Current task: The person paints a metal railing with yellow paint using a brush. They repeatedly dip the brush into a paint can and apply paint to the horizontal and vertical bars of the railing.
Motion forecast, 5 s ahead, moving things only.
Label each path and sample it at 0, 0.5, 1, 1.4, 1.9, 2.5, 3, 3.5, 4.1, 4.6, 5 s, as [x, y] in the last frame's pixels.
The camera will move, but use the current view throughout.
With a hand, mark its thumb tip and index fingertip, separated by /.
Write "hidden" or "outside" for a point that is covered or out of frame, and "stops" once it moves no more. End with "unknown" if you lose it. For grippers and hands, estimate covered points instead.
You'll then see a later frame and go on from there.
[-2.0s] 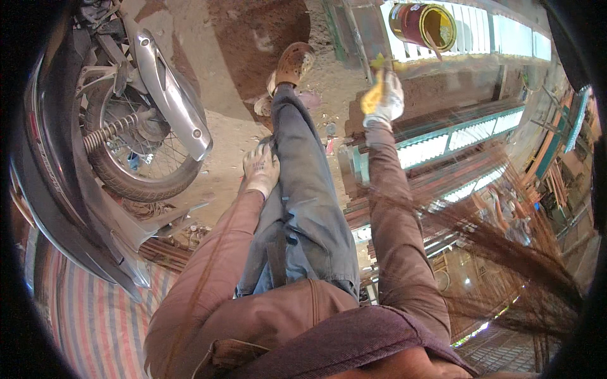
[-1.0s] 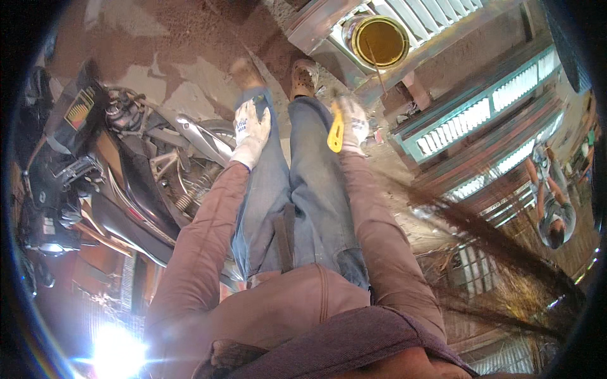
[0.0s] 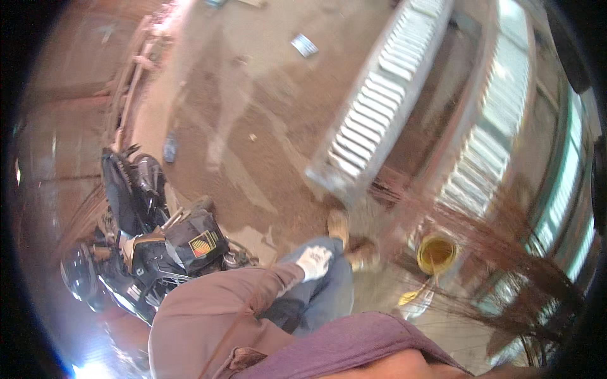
putty knife with yellow handle: [411, 297] [410, 290] [366, 287] [364, 272] [399, 286] [404, 284] [387, 286] [348, 262] [343, 266] [388, 275] [406, 309]
left hand: [321, 265]/[322, 260] [316, 278]/[319, 268] [306, 277]/[312, 264] [298, 271]/[305, 259] [295, 265]/[301, 254] stops
right hand: [415, 266]/[421, 256] [404, 264]/[410, 255] [377, 282]/[388, 274] [379, 271]/[388, 262] [403, 281]/[414, 278] [413, 276]/[420, 277] [394, 277]/[401, 273] [360, 259]/[368, 253] [355, 262]/[359, 259] [397, 271]/[399, 269] [404, 294]/[407, 292]

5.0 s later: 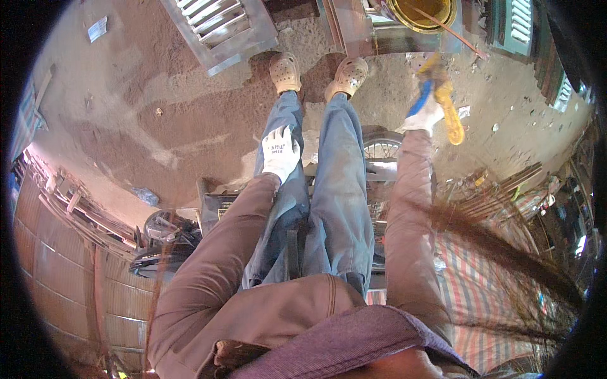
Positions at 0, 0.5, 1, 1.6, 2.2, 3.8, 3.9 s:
putty knife with yellow handle: [443, 97] [411, 93] [342, 72] [358, 100] [359, 100] [342, 81] [342, 83]
right hand: [426, 80]/[428, 75] [396, 77]/[398, 69] [356, 63]/[362, 45] [367, 87]/[362, 71] [367, 87]/[361, 71] [358, 73]/[359, 53] [356, 76]/[357, 58]

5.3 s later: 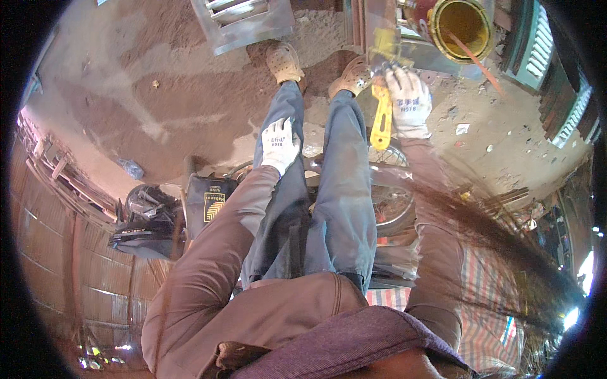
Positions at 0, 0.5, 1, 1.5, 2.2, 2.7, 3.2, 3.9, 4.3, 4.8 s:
putty knife with yellow handle: [382, 100] [386, 81] [383, 108] [377, 88] [362, 120] [348, 129] [325, 105] [352, 106] [386, 91] [401, 105]
left hand: [294, 136]/[290, 119] [296, 136]/[291, 119] [294, 136]/[291, 118] [294, 135]/[289, 118] [292, 133]/[287, 116] [293, 137]/[288, 122] [290, 136]/[284, 120] [285, 131]/[281, 114] [282, 124]/[278, 108] [277, 120]/[273, 102]
right hand: [393, 87]/[388, 71] [396, 72]/[392, 54] [394, 96]/[393, 78] [390, 79]/[391, 63] [373, 106]/[373, 91] [360, 118]/[358, 105] [342, 99]/[344, 80] [359, 92]/[365, 79] [391, 81]/[398, 72] [403, 90]/[405, 85]

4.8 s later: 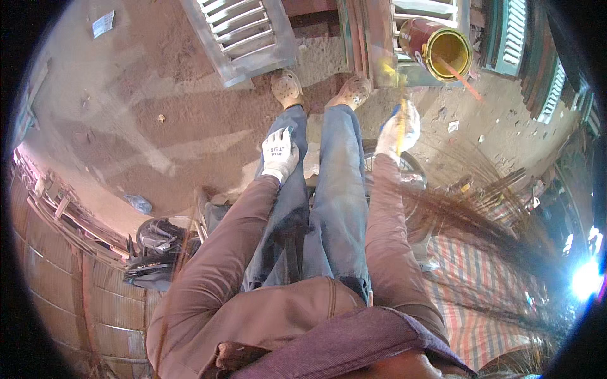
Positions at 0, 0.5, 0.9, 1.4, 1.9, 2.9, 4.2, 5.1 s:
putty knife with yellow handle: [402, 118] [366, 124] [372, 90] [342, 97] [286, 90] [322, 114] [454, 190] [451, 65]
left hand: [293, 144]/[287, 128] [287, 115]/[279, 95] outside outside outside outside outside outside
right hand: [402, 106]/[403, 101] [366, 116]/[365, 103] [363, 78]/[365, 71] [325, 84]/[329, 80] [271, 75]/[269, 76] [322, 91]/[320, 83] [444, 167]/[456, 168] [453, 59]/[449, 45]

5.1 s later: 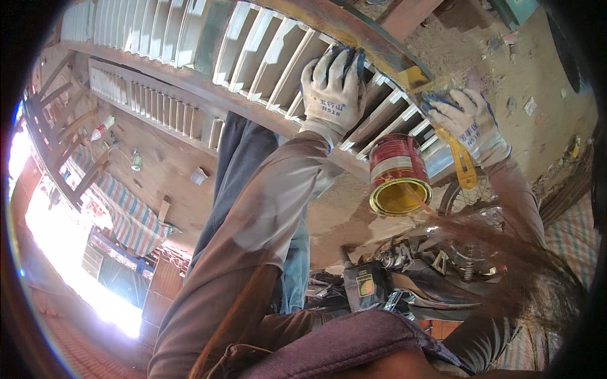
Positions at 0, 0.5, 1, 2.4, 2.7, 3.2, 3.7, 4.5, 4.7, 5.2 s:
putty knife with yellow handle: [446, 137] [443, 106] [445, 110] [409, 263] [291, 283] [264, 256] [245, 194] [257, 162] [257, 157] [253, 162]
red can of yellow paint: [398, 176] [398, 176] [398, 176] [400, 181] [379, 131] [277, 71] [262, 120] stops
wooden stir stick: [423, 205] [423, 205] [423, 205] hidden [416, 163] hidden hidden [189, 286] [201, 261] [216, 184]
left hand: [360, 84]/[358, 56] [358, 85]/[361, 59] [358, 85]/[360, 59] [397, 171]/[406, 130] [361, 121]/[368, 81] [290, 70]/[300, 8] [256, 116]/[266, 108] [156, 180]/[160, 181] [166, 181]/[174, 186] [184, 144]/[199, 145]
right hand: [448, 121]/[434, 111] [436, 92]/[422, 81] [440, 96]/[430, 80] [397, 275]/[398, 262] [288, 281]/[295, 272] [265, 258]/[275, 247] [238, 183]/[255, 175] [248, 149]/[262, 133] [240, 139]/[254, 125] [225, 146]/[247, 144]

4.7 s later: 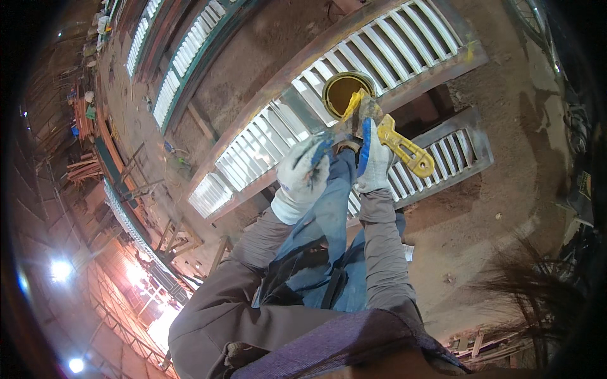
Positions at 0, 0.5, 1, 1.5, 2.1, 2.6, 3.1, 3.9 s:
putty knife with yellow handle: [388, 134] [388, 137] [483, 97] [463, 95] [467, 90] [449, 127] [434, 125] [459, 108]
wooden stir stick: [340, 125] [342, 115] [327, 115] [350, 125] stops
left hand: [321, 155]/[322, 142] [330, 152]/[335, 139] [334, 145]/[325, 126] [291, 128]/[276, 128] [275, 117]/[256, 121] [282, 113]/[262, 121] stops
right hand: [364, 129]/[365, 119] [364, 147]/[369, 127] [477, 90]/[481, 77] [460, 94]/[459, 81] [467, 84]/[464, 69] [446, 114]/[439, 101] [434, 117]/[426, 107] [459, 98]/[461, 83]

